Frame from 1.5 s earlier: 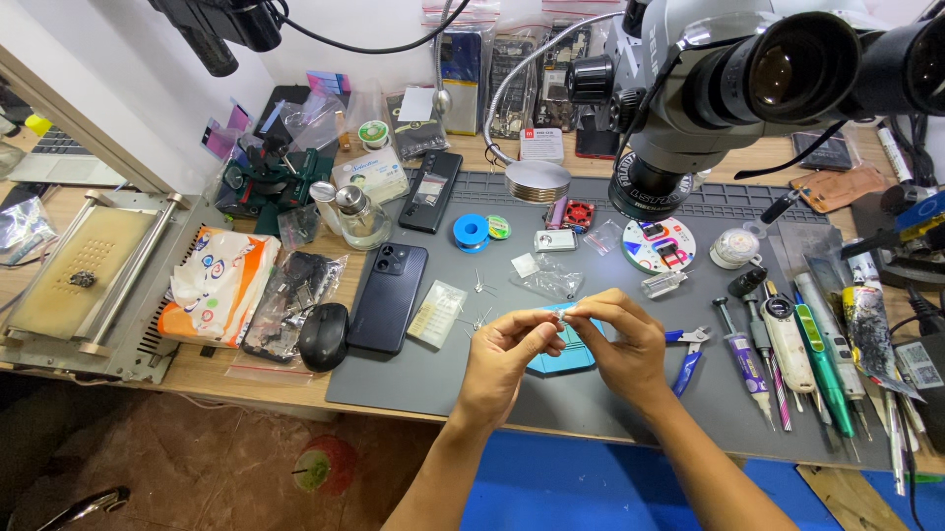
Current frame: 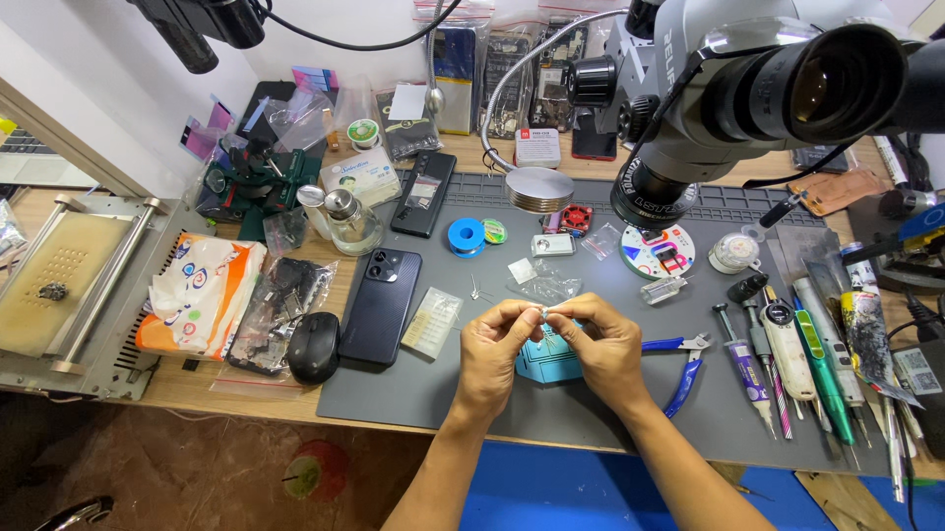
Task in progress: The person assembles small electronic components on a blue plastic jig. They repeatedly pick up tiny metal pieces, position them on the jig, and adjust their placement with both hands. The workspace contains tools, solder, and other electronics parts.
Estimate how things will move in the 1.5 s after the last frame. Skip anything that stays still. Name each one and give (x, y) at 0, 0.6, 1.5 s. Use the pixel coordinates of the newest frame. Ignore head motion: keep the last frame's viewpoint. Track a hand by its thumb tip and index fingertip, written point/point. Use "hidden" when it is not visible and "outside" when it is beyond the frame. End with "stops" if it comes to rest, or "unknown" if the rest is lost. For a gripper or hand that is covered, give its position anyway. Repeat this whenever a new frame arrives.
tiny metal component with wire leads: (543, 313) (542, 313) (523, 311)
left hand: (536, 313)/(541, 311) (539, 311)/(542, 308) (513, 310)/(517, 306)

